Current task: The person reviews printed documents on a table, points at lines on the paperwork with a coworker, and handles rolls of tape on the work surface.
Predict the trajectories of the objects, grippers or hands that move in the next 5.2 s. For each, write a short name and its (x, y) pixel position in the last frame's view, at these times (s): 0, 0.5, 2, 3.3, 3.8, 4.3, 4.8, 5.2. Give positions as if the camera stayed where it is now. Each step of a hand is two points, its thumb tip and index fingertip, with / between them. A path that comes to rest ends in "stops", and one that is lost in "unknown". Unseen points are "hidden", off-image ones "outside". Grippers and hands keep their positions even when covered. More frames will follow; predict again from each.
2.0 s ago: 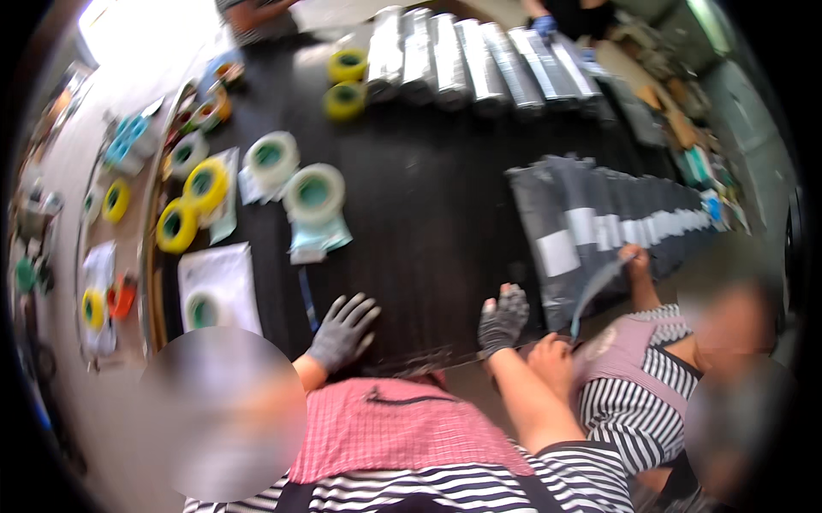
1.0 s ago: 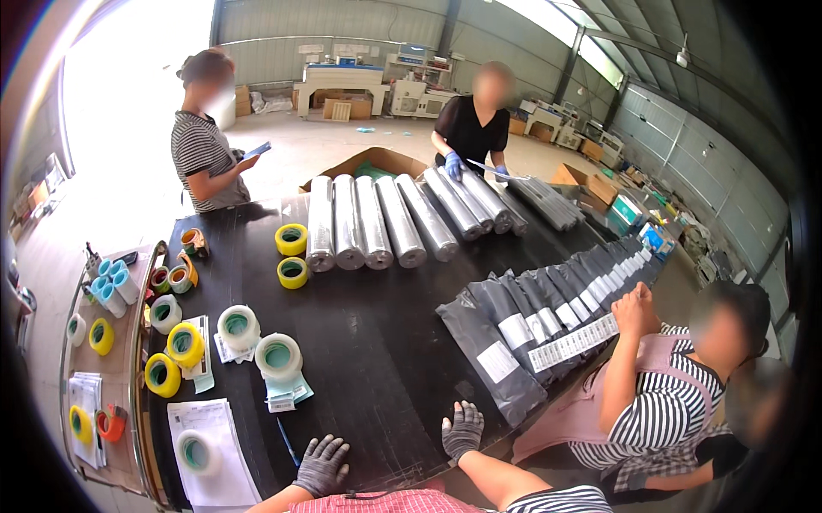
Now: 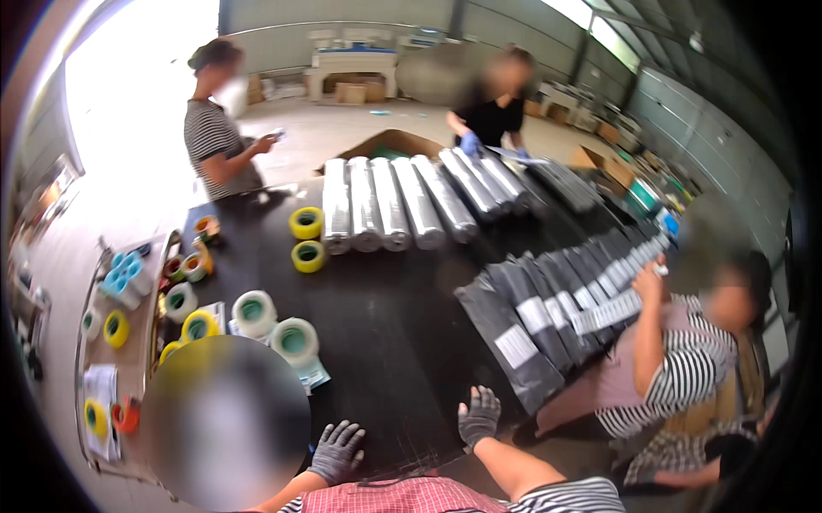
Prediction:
left hand: (363, 456)/(363, 435) (362, 458)/(363, 436) (371, 454)/(372, 432) (280, 464)/(266, 443) (277, 472)/(260, 451) (287, 459)/(278, 439) (292, 466)/(277, 446) (294, 465)/(280, 445)
right hand: (462, 408)/(477, 390) (464, 410)/(479, 393) (478, 399)/(487, 384) (481, 403)/(490, 388) (453, 330)/(463, 314) (443, 297)/(450, 289) (435, 304)/(442, 294) (436, 301)/(445, 293)

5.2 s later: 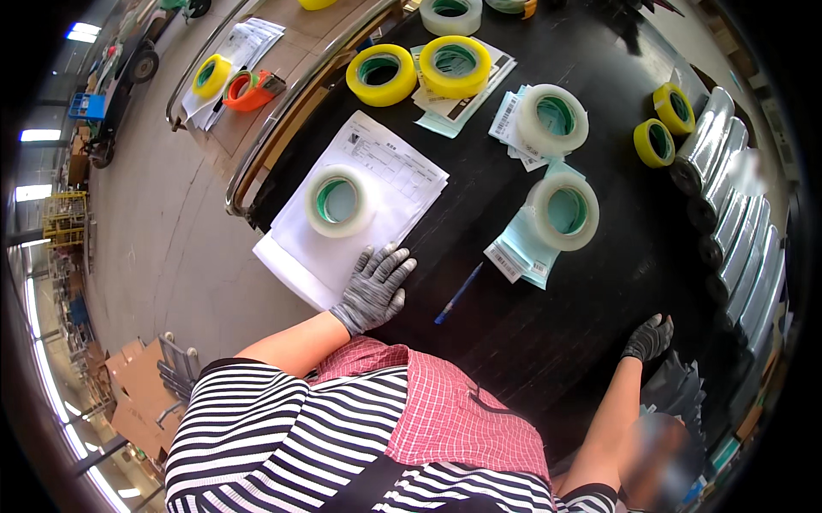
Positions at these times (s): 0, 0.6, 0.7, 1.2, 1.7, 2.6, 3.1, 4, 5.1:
left hand: (398, 293)/(410, 263) (385, 286)/(392, 253) (386, 283)/(393, 251) (382, 278)/(392, 247) (385, 271)/(396, 241) (396, 290)/(410, 260) (414, 286)/(424, 255) (327, 296)/(347, 272) (361, 229)/(386, 222)
right hand: (660, 314)/(670, 318) (652, 312)/(665, 315) (652, 314)/(665, 318) (650, 308)/(663, 313) (651, 311)/(663, 317) (648, 308)/(646, 311) (586, 351)/(606, 346) (538, 365)/(561, 360) (569, 247)/(581, 238)

